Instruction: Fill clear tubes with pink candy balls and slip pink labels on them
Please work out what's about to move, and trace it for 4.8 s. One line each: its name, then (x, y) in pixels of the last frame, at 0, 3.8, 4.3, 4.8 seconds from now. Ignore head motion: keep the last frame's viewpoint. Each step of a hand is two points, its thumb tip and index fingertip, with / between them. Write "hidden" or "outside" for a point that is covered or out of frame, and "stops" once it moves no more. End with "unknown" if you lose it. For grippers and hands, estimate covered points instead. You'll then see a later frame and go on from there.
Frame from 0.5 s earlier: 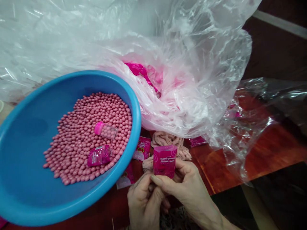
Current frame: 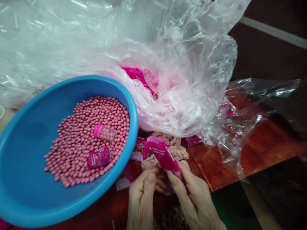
candy tube with pink label: (163, 154) (101, 224) (54, 222) (9, 206)
left hand: (158, 170)/(162, 169) (80, 227)/(83, 220) outside/(15, 225) (25, 218)/(16, 206)

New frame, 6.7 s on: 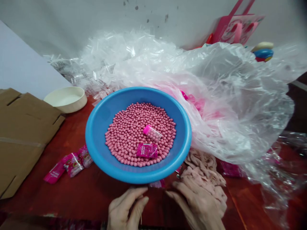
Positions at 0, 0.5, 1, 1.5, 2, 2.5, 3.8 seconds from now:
pink printed label sleeve: (157, 184) (155, 184) (157, 187) (163, 190) (162, 197) (149, 196) (128, 130)
left hand: (144, 198)/(147, 191) (145, 188)/(152, 182) (147, 183)/(150, 193) (162, 182)/(161, 180) (168, 206)/(164, 196) (157, 198)/(146, 189) (121, 127)/(126, 124)
right hand: (172, 189)/(170, 190) (165, 179)/(156, 175) (165, 186)/(160, 190) (163, 195)/(165, 185) (176, 216)/(168, 219) (170, 202)/(159, 210) (155, 142)/(158, 143)

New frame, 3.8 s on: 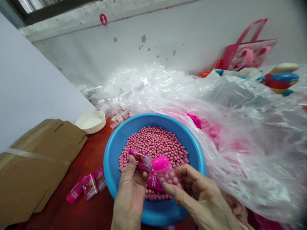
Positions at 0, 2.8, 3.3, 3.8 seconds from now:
clear candy tube with pink cap: (166, 175) hidden hidden (170, 190)
pink printed label sleeve: (141, 160) (151, 167) (155, 171) (154, 170)
left hand: (134, 156)/(139, 156) (149, 159)/(149, 162) (152, 161)/(154, 164) (152, 161)/(153, 162)

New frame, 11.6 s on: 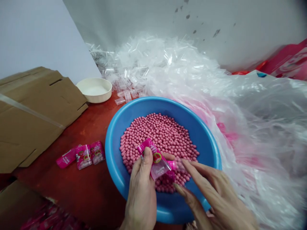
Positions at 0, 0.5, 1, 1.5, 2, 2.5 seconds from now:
pink printed label sleeve: (154, 159) (160, 164) (164, 164) (172, 175) (174, 179) (160, 172)
left hand: (147, 147)/(161, 149) (153, 151)/(158, 151) (159, 154)/(163, 158) (171, 168)/(159, 161) (178, 174)/(178, 173) (157, 158)/(157, 158)
right hand: (181, 183)/(179, 159) (180, 185)/(178, 162) (177, 179)/(178, 161) (186, 183)/(183, 169) (190, 187)/(183, 172) (193, 175)/(183, 157)

